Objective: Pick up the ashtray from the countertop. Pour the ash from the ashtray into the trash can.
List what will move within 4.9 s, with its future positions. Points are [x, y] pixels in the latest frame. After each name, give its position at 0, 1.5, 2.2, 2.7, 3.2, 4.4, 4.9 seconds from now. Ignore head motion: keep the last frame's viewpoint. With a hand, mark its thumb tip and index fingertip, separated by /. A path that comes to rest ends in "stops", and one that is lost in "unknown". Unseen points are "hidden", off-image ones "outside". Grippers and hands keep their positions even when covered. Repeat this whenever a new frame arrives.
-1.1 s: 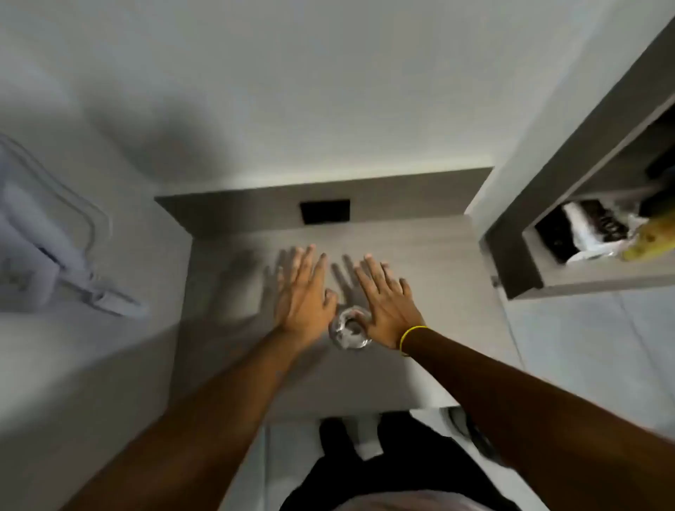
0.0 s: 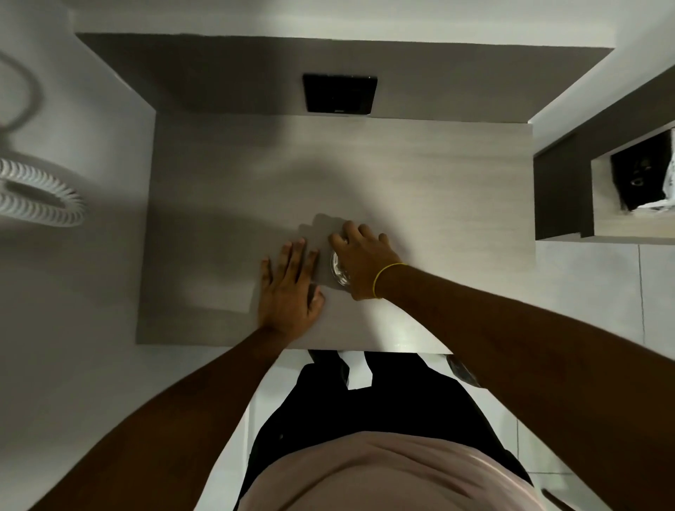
round steel ashtray bowl: [349, 270] [357, 272] [579, 336] [567, 405] [529, 371] [506, 353] [502, 352]
ring-shaped steel ashtray lid: [351, 266] [434, 253] stops
left hand: [317, 290]/[309, 250] [318, 286]/[309, 249] [518, 303]/[536, 271] [528, 415]/[557, 402] [465, 378]/[485, 364] [457, 377]/[480, 363] [456, 381]/[481, 366]
right hand: [355, 295]/[338, 241] [376, 269]/[367, 246] [560, 360]/[579, 334] [553, 420]/[587, 410] [519, 376]/[533, 353] [504, 357]/[505, 334] [501, 356]/[504, 346]

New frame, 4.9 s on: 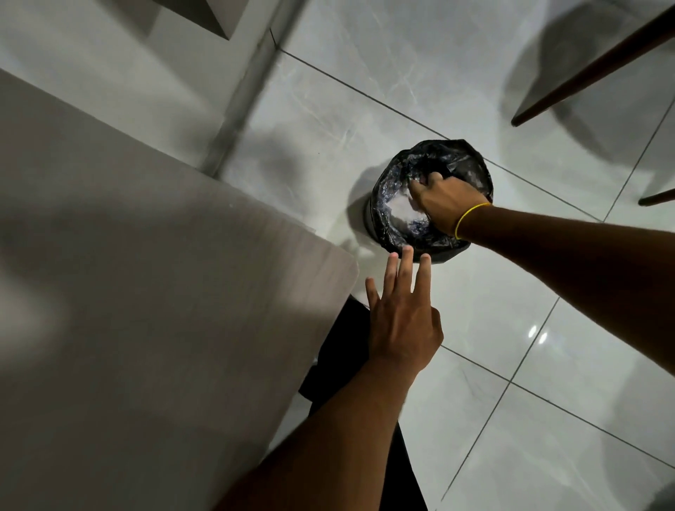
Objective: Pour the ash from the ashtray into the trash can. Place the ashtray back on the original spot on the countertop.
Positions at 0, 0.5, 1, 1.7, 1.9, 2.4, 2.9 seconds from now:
round steel ashtray bowl: [424, 197] [548, 194] hidden outside outside outside outside
left hand: [426, 307]/[421, 254] [512, 252]/[512, 141] unknown
right hand: [432, 198]/[422, 181] [578, 235]/[558, 202] unknown

